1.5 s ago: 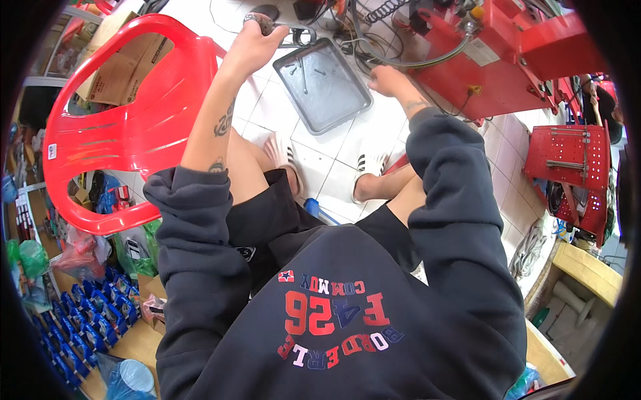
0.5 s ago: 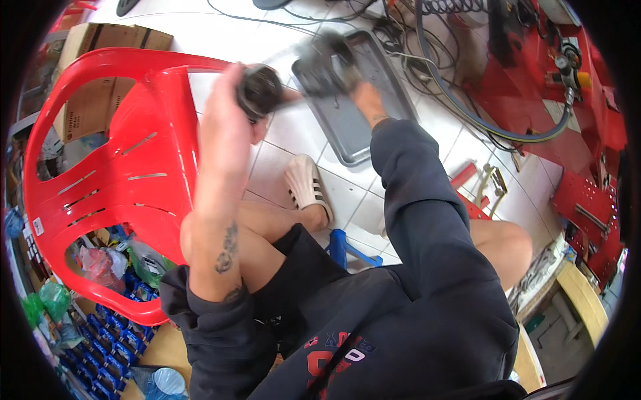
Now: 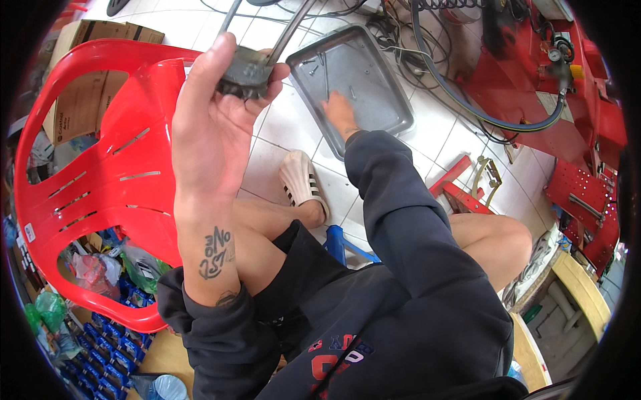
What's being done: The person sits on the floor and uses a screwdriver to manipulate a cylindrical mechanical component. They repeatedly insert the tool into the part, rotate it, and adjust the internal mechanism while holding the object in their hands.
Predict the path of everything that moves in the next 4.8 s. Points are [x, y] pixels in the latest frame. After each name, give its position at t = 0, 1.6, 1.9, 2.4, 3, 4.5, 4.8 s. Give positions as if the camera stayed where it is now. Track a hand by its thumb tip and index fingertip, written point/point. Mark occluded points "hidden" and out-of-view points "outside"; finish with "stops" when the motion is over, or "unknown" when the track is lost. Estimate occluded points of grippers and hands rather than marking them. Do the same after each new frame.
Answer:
cylindrical metal cage tool with toothed end: [255, 42] [362, 143] [341, 61] [307, 121] [314, 126] [425, 193] [452, 199]
long threaded steel bolt: [325, 77] [545, 314] [617, 229] outside outside [549, 209] [527, 208]
left hand: [211, 39]/[255, 42] [313, 103]/[362, 128] [272, 88]/[351, 83] [241, 78]/[341, 98] [262, 83]/[356, 104] [392, 239]/[400, 153] [390, 217]/[424, 146]
right hand: [324, 101]/[335, 97] [583, 303]/[594, 280] unknown

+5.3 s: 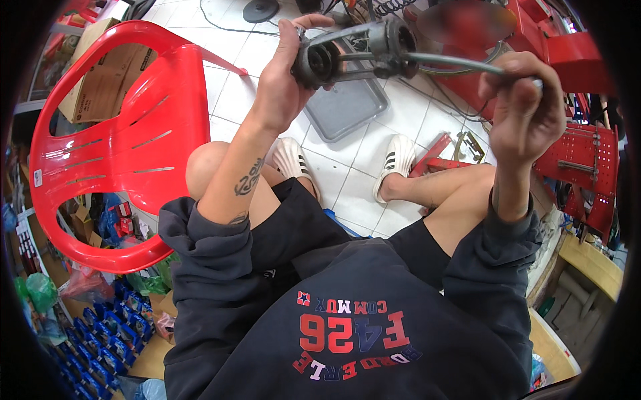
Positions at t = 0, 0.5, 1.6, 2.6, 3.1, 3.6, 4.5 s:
cylindrical metal cage tool with toothed end: [356, 54] [355, 58] [355, 60] [359, 65] [360, 64] [362, 66] [309, 54]
long threaded steel bolt: [441, 60] [425, 60] [420, 64] [419, 71] [424, 68] [423, 74] [408, 52]
left hand: [278, 21]/[329, 23] [282, 20]/[339, 30] [287, 20]/[345, 36] [296, 22]/[349, 40] [296, 21]/[353, 37] [298, 24]/[355, 40] [280, 41]/[295, 31]
right hand: [527, 83]/[509, 57] [500, 73]/[480, 51] [490, 75]/[479, 54] [480, 85]/[476, 64] [488, 84]/[483, 63] [486, 88]/[480, 66] [422, 62]/[421, 64]

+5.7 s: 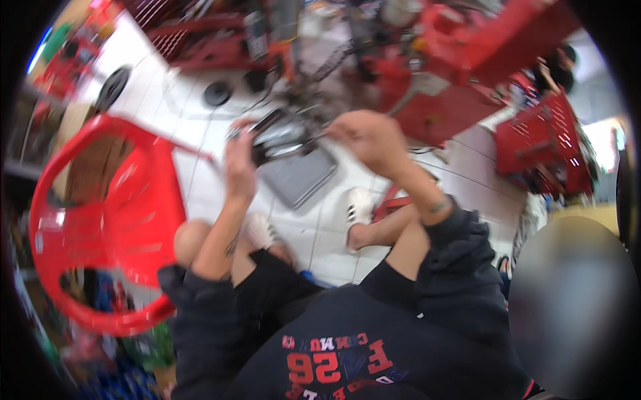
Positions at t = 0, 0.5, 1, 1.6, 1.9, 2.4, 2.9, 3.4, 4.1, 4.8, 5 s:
cylindrical metal cage tool with toothed end: [280, 137] [262, 149] [254, 142] [265, 136] [269, 137] [262, 137] [264, 136] [263, 137] [257, 134] [260, 138] [251, 141]
long threaded steel bolt: [312, 137] [293, 138] [307, 131] [323, 137] [318, 134] [317, 133] [327, 130] [319, 130] [337, 130] [333, 136] [324, 139]
left hand: [244, 129]/[255, 118] [225, 134]/[242, 125] [229, 134]/[241, 122] [250, 126]/[258, 112] [257, 125]/[265, 113] [246, 124]/[258, 118] [248, 123]/[261, 115] [246, 125]/[264, 118] [243, 126]/[256, 120] [246, 126]/[260, 118] [238, 130]/[248, 117]
right hand: [332, 133]/[336, 131] [309, 136]/[321, 134] [304, 144]/[311, 120] [320, 148]/[332, 141] [323, 147]/[332, 137] [320, 141]/[324, 134] [333, 133]/[338, 122] [327, 146]/[338, 132] [341, 131]/[344, 125] [341, 130]/[352, 138] [332, 131]/[350, 134]

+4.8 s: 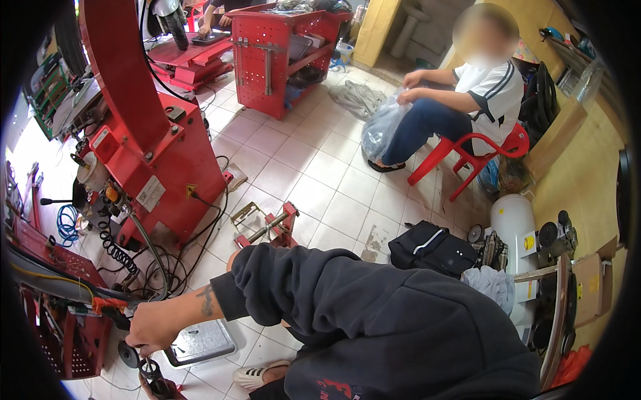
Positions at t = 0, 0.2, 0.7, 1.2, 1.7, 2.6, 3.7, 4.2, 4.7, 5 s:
cylindrical metal cage tool with toothed end: [155, 379] [159, 380] [158, 365] [158, 366] [159, 364] [155, 360] [162, 363] [162, 361] [154, 354] [140, 331]
long threaded steel bolt: [148, 361] [151, 365] [143, 357] [145, 355] [146, 352] [147, 354] [147, 355] [156, 339] [134, 335] [119, 299]
left hand: [144, 387]/[142, 371] [148, 386]/[142, 374] [147, 380]/[143, 365] [145, 380]/[143, 367] [148, 375]/[148, 363] [144, 376]/[143, 361] [148, 376]/[147, 363] [149, 371]/[149, 358] [147, 363]/[160, 347] [162, 352]/[160, 344]
right hand: [143, 360]/[155, 340] [145, 360]/[153, 339] [135, 343]/[144, 331] [138, 344]/[137, 328] [143, 340]/[146, 329] [142, 342]/[146, 331] [145, 341]/[141, 336] [165, 364]/[128, 341] [154, 367]/[134, 352] [128, 341]/[119, 324]

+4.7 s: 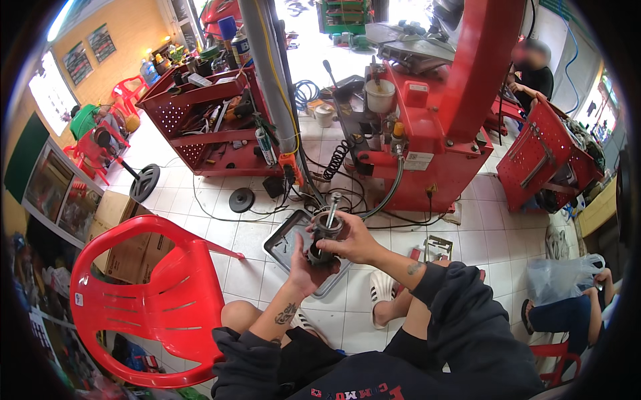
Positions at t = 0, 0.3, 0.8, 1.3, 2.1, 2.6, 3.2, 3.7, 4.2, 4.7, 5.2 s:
cylindrical metal cage tool with toothed end: [324, 238] [341, 218] [336, 221] [336, 222] [338, 217] [338, 218] [335, 220] [334, 219] [336, 219] [336, 218] [332, 221]
long threaded steel bolt: [332, 213] [360, 187] [357, 190] [361, 198] [363, 195] [359, 198] [355, 200] [356, 202] [359, 200] [358, 198] [353, 201]
left hand: [300, 232]/[331, 241] [323, 243]/[328, 238] [326, 240]/[326, 233] [315, 239]/[318, 235] [314, 234]/[324, 229] [312, 232]/[325, 230] [311, 231]/[326, 230] [310, 231]/[325, 230] [308, 230]/[325, 229] [308, 231]/[324, 225] [305, 237]/[314, 225]
right hand: [319, 245]/[316, 219] [336, 212]/[342, 196] [335, 209]/[340, 199] [338, 208]/[338, 206] [335, 210]/[340, 198] [334, 215]/[340, 199] [329, 220]/[335, 204] [328, 222]/[334, 202] stops

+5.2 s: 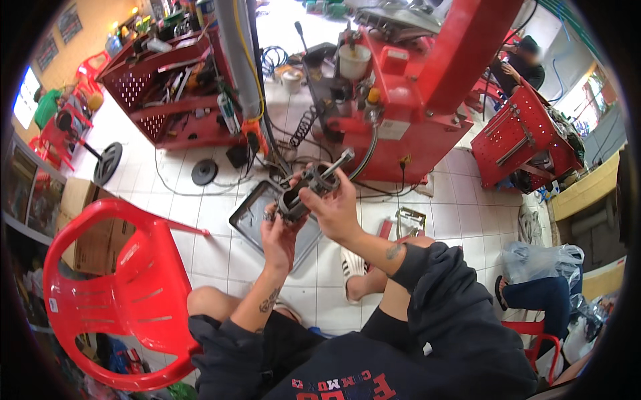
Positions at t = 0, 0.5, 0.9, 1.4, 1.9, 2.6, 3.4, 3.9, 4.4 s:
cylindrical metal cage tool with toothed end: [306, 194] [310, 191] [308, 192] [313, 191] [312, 190] [315, 188] [311, 189] [299, 190] [282, 197]
long threaded steel bolt: [330, 171] [331, 166] [331, 169] [334, 165] [334, 165] [335, 163] [334, 161] [313, 165] [312, 184]
left hand: [275, 211]/[284, 197] [281, 209]/[292, 195] [275, 206]/[295, 199] [280, 205]/[296, 199] [280, 202]/[297, 197] [279, 204]/[298, 198] [276, 201]/[299, 199] [272, 198]/[291, 200] [262, 195]/[271, 195]
right hand: [301, 192]/[310, 168] [306, 187]/[313, 171] [305, 189]/[312, 173] [309, 185]/[314, 170] [307, 182]/[313, 169] [309, 179]/[314, 167] [312, 175]/[317, 167] [314, 170]/[306, 167] [331, 178]/[324, 169]

